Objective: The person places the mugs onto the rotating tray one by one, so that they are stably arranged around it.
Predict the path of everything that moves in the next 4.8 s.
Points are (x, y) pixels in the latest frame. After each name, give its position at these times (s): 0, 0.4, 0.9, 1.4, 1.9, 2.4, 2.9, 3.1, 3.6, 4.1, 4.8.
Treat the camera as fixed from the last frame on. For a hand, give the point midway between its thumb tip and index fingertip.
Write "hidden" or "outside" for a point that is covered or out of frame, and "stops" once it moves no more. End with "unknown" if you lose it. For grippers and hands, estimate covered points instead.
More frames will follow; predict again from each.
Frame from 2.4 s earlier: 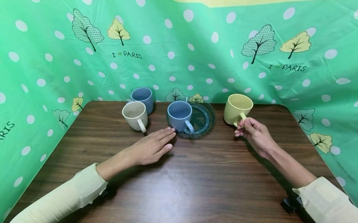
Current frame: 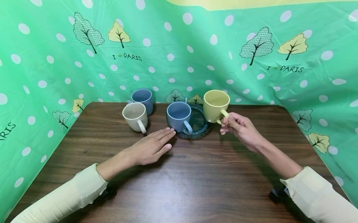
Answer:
yellow mug: (216, 106) (212, 107) (209, 108) (203, 113) (202, 113) (203, 113) (203, 114) stops
right hand: (231, 121) (228, 121) (224, 122) (219, 125) (218, 123) (213, 128) (209, 131) (208, 133) (204, 133) (203, 134) (216, 130)

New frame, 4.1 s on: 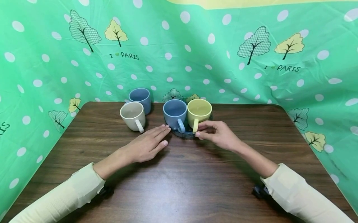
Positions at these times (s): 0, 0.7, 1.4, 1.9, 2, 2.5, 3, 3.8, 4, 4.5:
right hand: (201, 133) (214, 129) (220, 127) (219, 127) (219, 127) (219, 128) (219, 129) (217, 129) stops

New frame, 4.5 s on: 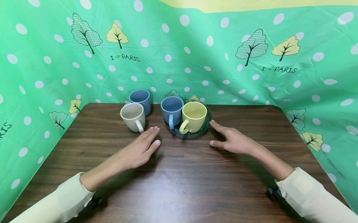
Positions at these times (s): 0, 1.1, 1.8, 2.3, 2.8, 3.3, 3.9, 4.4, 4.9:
yellow mug: (194, 117) (193, 117) (192, 117) (192, 118) (191, 118) (190, 118) (189, 118) (187, 118) (186, 118)
blue mug: (172, 111) (171, 110) (172, 109) (171, 109) (171, 108) (172, 107) (172, 105) (172, 104) (173, 102)
left hand: (163, 135) (154, 136) (145, 133) (143, 131) (143, 130) (147, 129) (149, 127) (148, 128) (146, 129)
right hand: (216, 132) (216, 133) (216, 135) (215, 136) (214, 137) (214, 138) (212, 140) (211, 141) (208, 143)

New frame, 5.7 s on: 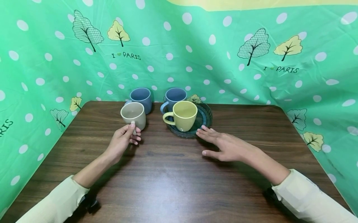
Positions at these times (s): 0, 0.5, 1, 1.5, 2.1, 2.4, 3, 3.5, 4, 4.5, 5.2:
yellow mug: (185, 116) (184, 116) (183, 116) (183, 116) (183, 116) (183, 116) (182, 115) (182, 114) (180, 113) (179, 112) hidden
off-white mug: (134, 116) (133, 116) (133, 116) (135, 117) (136, 118) (137, 118) (140, 119) (141, 119) (143, 119) (143, 118) (147, 119)
blue mug: (175, 100) (176, 99) (176, 98) (176, 98) (176, 98) (176, 98) (177, 97) (179, 96) (181, 95) (183, 95) hidden
left hand: (142, 128) (137, 129) (134, 130) (134, 131) (134, 132) (134, 134) (135, 136) (135, 136) (136, 137) (135, 135) (138, 136)

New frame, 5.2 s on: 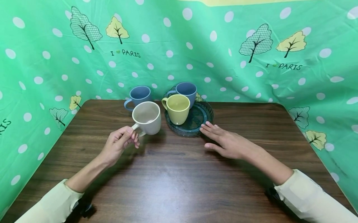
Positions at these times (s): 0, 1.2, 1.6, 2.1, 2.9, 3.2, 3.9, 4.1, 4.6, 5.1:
yellow mug: hidden (177, 107) (178, 107) (178, 107) (178, 105) (178, 103) (177, 99) (178, 97) (177, 97) (177, 100)
off-white mug: (147, 118) (154, 117) (158, 116) (161, 116) (167, 118) (171, 117) (178, 116) (180, 115) (182, 112) (186, 113)
left hand: (138, 136) (144, 135) (146, 135) (149, 135) (154, 136) (158, 135) (165, 132) (166, 129) (167, 124) (171, 123)

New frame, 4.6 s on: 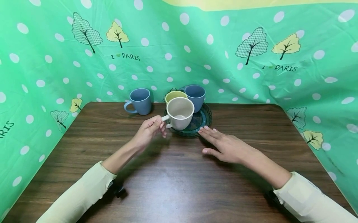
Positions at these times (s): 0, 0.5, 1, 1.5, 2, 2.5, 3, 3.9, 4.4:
off-white mug: (181, 113) (185, 114) (188, 115) (187, 117) (183, 117) stops
left hand: (166, 125) (170, 124) (174, 122) (172, 121) (171, 117) (170, 114) (170, 111) (158, 110) (150, 110)

